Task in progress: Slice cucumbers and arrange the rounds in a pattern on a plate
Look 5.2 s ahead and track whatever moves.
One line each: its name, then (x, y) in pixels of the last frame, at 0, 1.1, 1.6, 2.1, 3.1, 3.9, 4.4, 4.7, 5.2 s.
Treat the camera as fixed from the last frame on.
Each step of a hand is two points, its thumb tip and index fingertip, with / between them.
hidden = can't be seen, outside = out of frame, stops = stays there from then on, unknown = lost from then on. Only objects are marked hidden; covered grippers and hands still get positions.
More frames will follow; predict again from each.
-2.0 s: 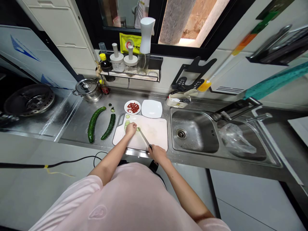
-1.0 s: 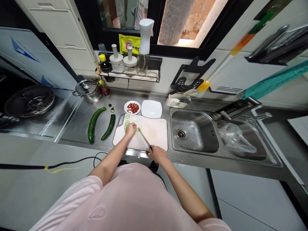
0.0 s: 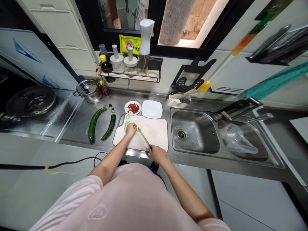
black-handled cleaver: (145, 139) (147, 142) (147, 142) (149, 139) (153, 134) stops
cucumber slice: (138, 130) (138, 129) (139, 129) (139, 129) (139, 129) (128, 131) stops
left hand: (135, 128)/(137, 127) (135, 128)/(136, 127) (137, 129)/(137, 127) (137, 129)/(137, 127) (137, 129)/(138, 129) (127, 132)/(126, 129) (125, 132)/(125, 129) (125, 131)/(125, 129) (127, 120)/(126, 117)

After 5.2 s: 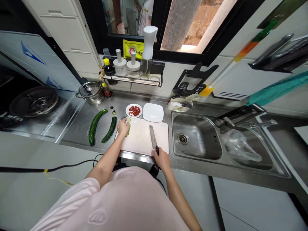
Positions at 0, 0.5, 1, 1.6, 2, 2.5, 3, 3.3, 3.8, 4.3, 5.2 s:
black-handled cleaver: (154, 139) (154, 139) (153, 138) (152, 139) (147, 142) (146, 143) (147, 144) (147, 144) (146, 143) stops
cucumber slice: (128, 119) (129, 119) (137, 125) (139, 131) stops
left hand: (128, 123)/(127, 120) (128, 121)/(128, 119) (136, 126)/(136, 124) (138, 128)/(140, 127) stops
right hand: (155, 150)/(158, 152) (155, 150)/(158, 152) (155, 150)/(157, 151) (155, 150)/(157, 151) (151, 153)/(153, 154) (150, 153)/(152, 154) (151, 155)/(153, 155) (152, 156)/(154, 157) (150, 154)/(152, 154) stops

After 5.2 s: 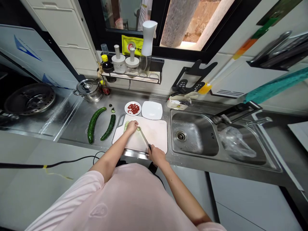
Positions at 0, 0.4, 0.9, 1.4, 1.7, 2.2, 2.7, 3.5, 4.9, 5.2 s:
right hand: (149, 149)/(151, 149) (150, 150)/(152, 150) (152, 153)/(153, 153) (150, 149)/(152, 150) (150, 149)/(152, 150) (150, 149)/(152, 150) (152, 154)/(154, 155) (150, 149)/(151, 150) (152, 154)/(153, 155) (152, 155)/(154, 156)

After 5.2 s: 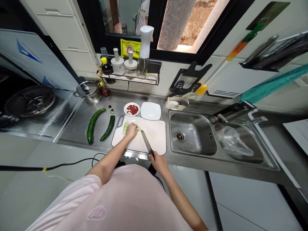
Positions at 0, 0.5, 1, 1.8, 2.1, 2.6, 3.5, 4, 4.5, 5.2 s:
black-handled cleaver: (147, 142) (148, 142) (147, 141) (161, 137) (161, 136) (162, 134) stops
white square plate: (151, 111) (151, 111) (151, 111) (151, 111) (151, 111) (151, 111) (151, 111) (152, 111) (151, 115) (144, 129)
cucumber slice: (139, 129) (138, 131) (126, 133) (124, 134) (124, 133) hidden hidden hidden hidden (124, 134)
left hand: (137, 129)/(138, 128) (138, 131)/(136, 131) (126, 134)/(124, 133) (123, 134)/(123, 133) (123, 134)/(123, 133) (130, 131)/(131, 129) (142, 120)/(140, 117) (145, 115)/(144, 117) (142, 118)/(141, 118) (135, 135)/(132, 136)
right hand: (151, 155)/(153, 156) (151, 154)/(153, 155) (151, 153)/(153, 155) (162, 144)/(162, 146) (162, 143)/(163, 146) (162, 144)/(166, 145) (159, 119)/(160, 120) (159, 118)/(161, 117) (161, 120)/(164, 121) (154, 139)/(158, 138)

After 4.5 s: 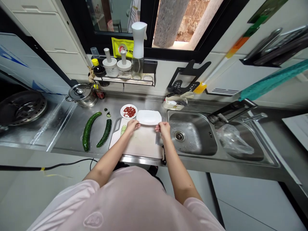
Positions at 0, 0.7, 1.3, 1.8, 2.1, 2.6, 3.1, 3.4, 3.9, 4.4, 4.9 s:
white square plate: (149, 117) (142, 133) (141, 135) stops
cucumber slice: hidden (122, 138) (122, 138) (122, 138) (122, 138) (122, 138) (122, 138) (122, 138) (122, 138) (126, 136) (134, 136)
left hand: (139, 121)/(138, 122) (132, 140)/(129, 141) (132, 144)/(128, 143) (132, 144)/(128, 143) (131, 145)/(128, 143) (130, 145)/(128, 144) (121, 141)/(119, 140) (121, 140)/(119, 139) (121, 140)/(120, 140) (125, 136)/(123, 135) (134, 136)/(132, 133)
right hand: (159, 123)/(162, 123) (153, 143)/(156, 142) (150, 146)/(154, 145) (150, 147)/(153, 146) (150, 147)/(153, 145) (151, 147)/(153, 145) (153, 146)/(155, 143) (153, 146)/(154, 144) (153, 147)/(154, 144) (151, 145)/(151, 143) (139, 136)/(138, 134)

